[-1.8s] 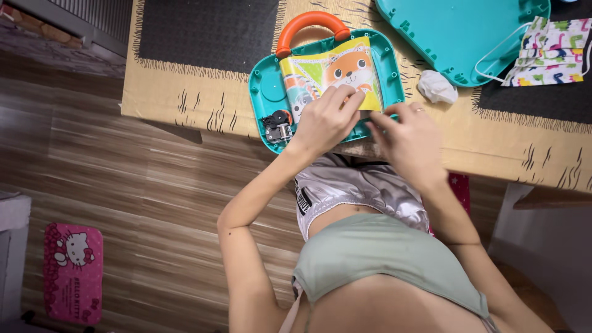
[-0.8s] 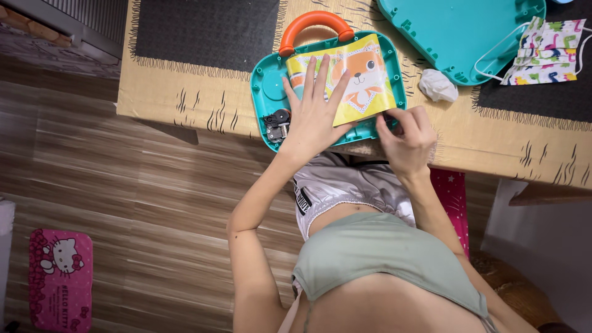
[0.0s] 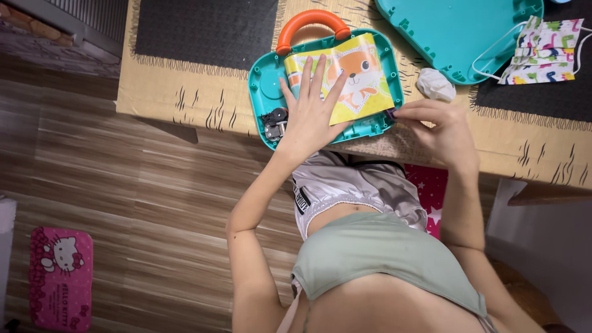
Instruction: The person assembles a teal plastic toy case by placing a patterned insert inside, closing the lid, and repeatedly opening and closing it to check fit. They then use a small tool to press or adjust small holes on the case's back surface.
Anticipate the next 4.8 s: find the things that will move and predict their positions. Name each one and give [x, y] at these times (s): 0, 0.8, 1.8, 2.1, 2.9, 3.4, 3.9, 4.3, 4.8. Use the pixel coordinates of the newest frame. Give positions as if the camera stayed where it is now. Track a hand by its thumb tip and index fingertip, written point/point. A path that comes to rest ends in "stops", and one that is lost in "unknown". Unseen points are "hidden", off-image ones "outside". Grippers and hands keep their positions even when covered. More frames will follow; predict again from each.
teal toy case with orange handle: [326, 90] [324, 87] [321, 101] [319, 100] [321, 103] [320, 103] [323, 106] stops
yellow animal-patterned insert: [339, 80] [336, 75] [336, 95] [332, 96] [336, 98] [335, 98] [337, 100] stops
left hand: [351, 126]/[345, 74] [351, 125]/[347, 69] [351, 61]/[355, 47] [350, 70]/[356, 47] [352, 76]/[352, 61] [357, 79]/[362, 51] [361, 85]/[371, 60] [365, 93]/[375, 61] [299, 103]/[298, 65]
right hand: [402, 121]/[398, 113] [396, 115]/[390, 108] [394, 91]/[402, 83] [371, 40]/[362, 30] [372, 51]/[378, 45] [385, 55]/[369, 48] [387, 58]/[382, 47] [393, 60]/[382, 51] [380, 100]/[398, 64]

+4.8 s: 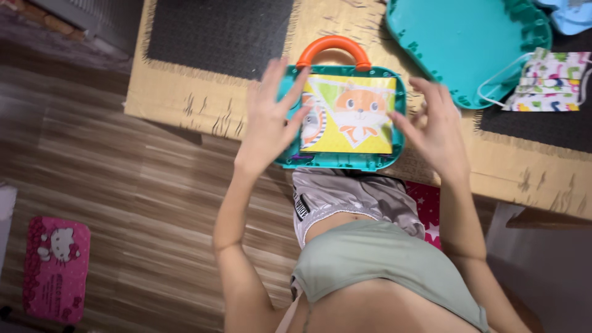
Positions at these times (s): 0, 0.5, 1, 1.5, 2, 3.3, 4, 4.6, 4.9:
teal toy case with orange handle: [335, 118] [336, 114] [334, 117] [336, 116] [335, 118] [343, 101] [359, 95] stops
yellow animal-patterned insert: [349, 114] [352, 110] [350, 113] [350, 113] [350, 115] [361, 96] [379, 90] stops
left hand: [310, 111]/[312, 74] [308, 168]/[291, 150] [305, 169]/[293, 155] [304, 169]/[287, 153] [301, 167]/[277, 153] [265, 132]/[259, 109] [300, 141]/[270, 105] [305, 142]/[272, 106] [306, 143]/[272, 107]
right hand: [390, 114]/[412, 80] [405, 118]/[415, 95] [405, 118]/[413, 101] [406, 118]/[412, 101] [406, 119]/[412, 99] [422, 112]/[428, 94] [440, 105]/[440, 90] [435, 107]/[438, 92] [436, 107]/[437, 93]

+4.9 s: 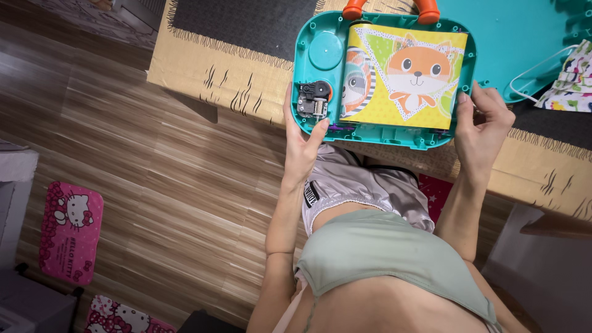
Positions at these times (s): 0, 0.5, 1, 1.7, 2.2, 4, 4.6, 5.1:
teal toy case with orange handle: [384, 80] [379, 80] [380, 81] [381, 84] [362, 85] [362, 78] stops
teal plastic back cover: [520, 35] [520, 35] [520, 35] [520, 35] [520, 35] hidden [387, 35] [365, 71]
yellow animal-patterned insert: [403, 76] [400, 75] [400, 77] [400, 79] [377, 80] [398, 129] stops
left hand: [327, 122]/[295, 84] [333, 121]/[287, 85] [331, 120]/[287, 84] [339, 124]/[292, 89] [290, 110]/[282, 91] unknown
right hand: [463, 95]/[465, 80] [460, 94]/[463, 78] [461, 96]/[469, 75] [458, 98]/[463, 80] [434, 94]/[434, 78] outside outside [441, 44]/[436, 34]

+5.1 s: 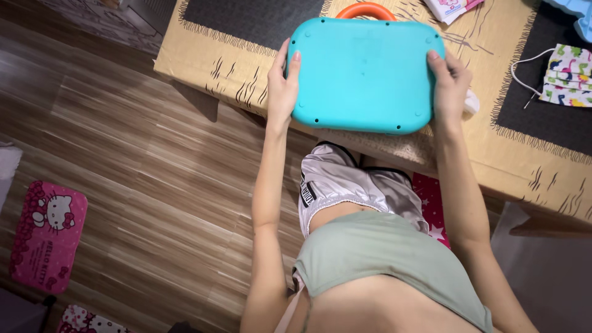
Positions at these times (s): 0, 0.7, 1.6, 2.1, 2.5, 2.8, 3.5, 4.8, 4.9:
teal toy case with orange handle: [363, 81] [363, 81] [363, 81] [363, 81] [363, 81] [363, 81] [364, 86] [389, 63] [385, 76]
teal plastic back cover: [364, 76] [366, 74] [364, 79] [389, 40] [378, 16] [391, 56] [366, 80] [383, 83] [378, 90]
left hand: [297, 52]/[291, 39] [300, 44]/[296, 34] [295, 60]/[294, 48] [236, 21]/outside [338, 36]/outside [303, 22]/outside [302, 45]/[291, 31] [321, 81]/[308, 28] [323, 73]/[311, 21]
right hand: [432, 54]/[428, 47] [433, 55]/[430, 49] [426, 58]/[432, 47] [492, 29]/[465, 26] [459, 38]/[423, 17] [506, 12]/outside [427, 68]/[447, 47] [422, 106]/[465, 55] [413, 123]/[461, 83]

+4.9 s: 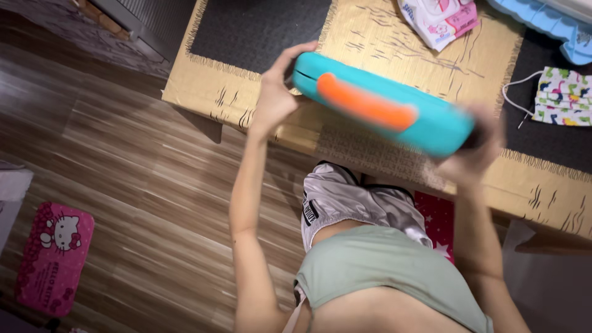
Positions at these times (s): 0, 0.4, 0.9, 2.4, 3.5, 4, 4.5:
teal toy case with orange handle: [384, 100] [391, 102] [393, 90] [387, 81] [397, 81] [396, 61] [399, 61]
yellow animal-patterned insert: hidden [398, 116] [395, 112] [370, 86] [377, 86] [374, 70] [377, 69]
left hand: [325, 97]/[312, 49] [333, 75]/[344, 81] [352, 67]/[356, 58] [334, 91]/[324, 72] [339, 86]/[331, 64] [339, 75]/[327, 52] [329, 59]/[330, 51]
right hand: [412, 145]/[456, 109] [379, 163]/[378, 161] [424, 100]/[453, 57] [429, 100]/[446, 103] [458, 122]/[444, 98] [438, 80]/[448, 90] [456, 62]/[456, 46]

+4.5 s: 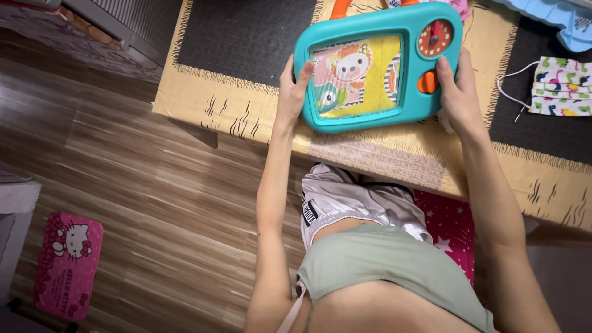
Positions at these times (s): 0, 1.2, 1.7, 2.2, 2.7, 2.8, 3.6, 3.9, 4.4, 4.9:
teal toy case with orange handle: [377, 68] [383, 68] [379, 70] [381, 72] [367, 74] [367, 83] [377, 86] [380, 82] [382, 83] [373, 81]
teal plastic back cover: hidden hidden hidden hidden [360, 70] [363, 80] [376, 82] [380, 78] [382, 79] [374, 75]
left hand: [312, 65]/[315, 56] [316, 66]/[319, 56] [315, 65]/[318, 59] [314, 68]/[318, 58] [358, 131]/[352, 102] [366, 133]/[371, 118] [331, 93]/[322, 81] [352, 91]/[347, 79] [347, 107]/[338, 102] [326, 119]/[290, 67]
right hand: [443, 61]/[443, 43] [444, 79]/[422, 75] [438, 93]/[436, 67] [446, 76]/[465, 38] [458, 37]/[429, 36] [441, 40]/[419, 42] [411, 102]/[423, 93] [406, 99]/[415, 80] [389, 94]/[419, 37] [342, 128]/[319, 61]

